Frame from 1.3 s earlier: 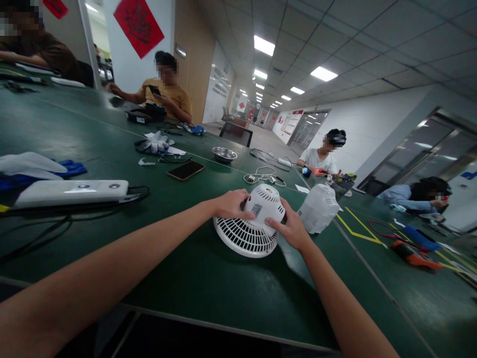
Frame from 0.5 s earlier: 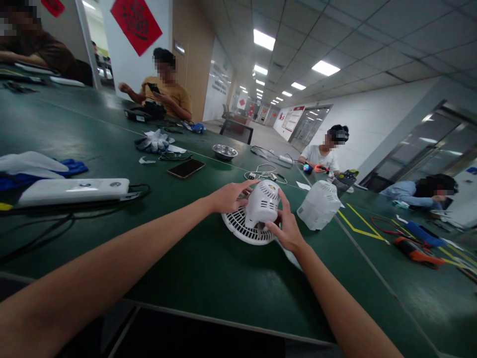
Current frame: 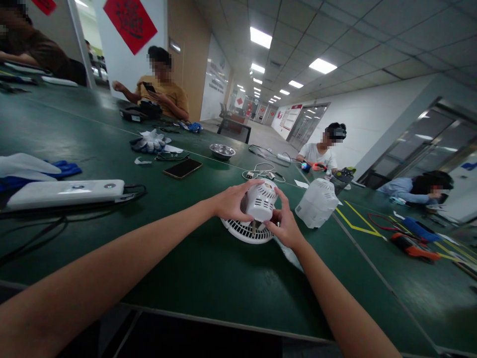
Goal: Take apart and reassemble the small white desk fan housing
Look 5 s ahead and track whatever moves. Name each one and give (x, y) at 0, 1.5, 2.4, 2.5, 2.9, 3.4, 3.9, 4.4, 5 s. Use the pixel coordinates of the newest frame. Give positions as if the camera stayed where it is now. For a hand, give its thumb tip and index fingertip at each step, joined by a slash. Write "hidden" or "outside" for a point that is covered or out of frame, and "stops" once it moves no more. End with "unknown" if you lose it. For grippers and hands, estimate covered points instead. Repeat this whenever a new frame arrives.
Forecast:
white round fan grille with motor: (248, 220) (250, 213) (250, 211) (250, 210) (250, 212) (251, 211) (251, 213) (252, 212) (267, 195)
white vented motor cover: (261, 201) (263, 200) (265, 199) (266, 197) (265, 199) (266, 197) (267, 198) (270, 197) (279, 194)
left hand: (253, 219)/(264, 180) (237, 187)/(236, 192) (236, 184)/(227, 196) (236, 183)/(226, 195) (234, 185)/(226, 196) (234, 185)/(226, 196) (234, 185)/(226, 196) (234, 185)/(226, 196) (238, 175)/(238, 177)
right hand: (264, 220)/(275, 189) (273, 218)/(282, 192) (279, 209)/(276, 208) (279, 208)/(276, 208) (279, 206)/(277, 207) (280, 207)/(279, 212) (280, 206)/(280, 211) (268, 214)/(282, 187) (286, 195)/(275, 193)

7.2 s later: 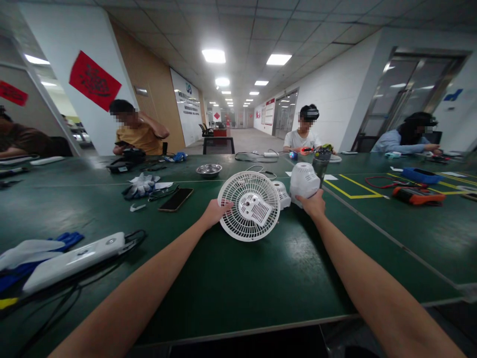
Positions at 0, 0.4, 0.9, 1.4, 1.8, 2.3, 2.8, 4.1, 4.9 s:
white round fan grille with motor: (249, 206) (248, 207) (249, 208) (250, 207) (250, 206) (249, 207) (250, 206) (250, 207) (243, 213)
white vented motor cover: (279, 195) (279, 195) hidden hidden hidden hidden (272, 186) (266, 193) (266, 193)
white faceted fan base housing: (305, 184) (307, 181) (283, 174) (303, 179) (301, 182) (304, 180) (301, 188) stops
left hand: (234, 203)/(233, 204) (234, 204)/(233, 205) (235, 203)/(233, 205) (235, 203)/(233, 205) (235, 203)/(233, 205) (234, 203)/(233, 205) (234, 203)/(233, 205) (235, 202)/(233, 206) (215, 187)/(228, 202)
right hand: (296, 196)/(314, 191) (299, 192)/(316, 189) (277, 187)/(292, 183) (294, 188)/(311, 184) (299, 184)/(320, 174) (304, 181)/(323, 172) (275, 193)/(285, 182) (265, 200)/(261, 214) (257, 206)/(263, 197)

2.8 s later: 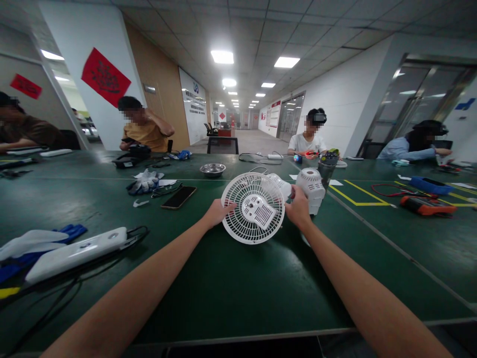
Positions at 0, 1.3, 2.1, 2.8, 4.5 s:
white round fan grille with motor: (253, 208) (253, 208) (246, 214) (245, 220) (245, 220)
left hand: (238, 203)/(236, 206) (238, 203)/(236, 207) (220, 187)/(231, 202) (232, 198)/(230, 207) (231, 198)/(229, 209)
right hand: (280, 196)/(290, 185) (270, 202)/(265, 216) (261, 208)/(268, 199) (262, 215)/(263, 203) (267, 202)/(268, 200)

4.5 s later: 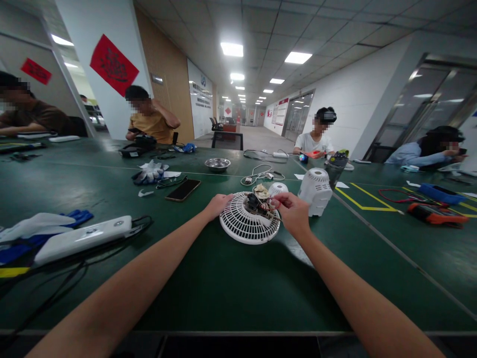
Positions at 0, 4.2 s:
right hand: (273, 201)/(274, 199) (263, 204)/(266, 203)

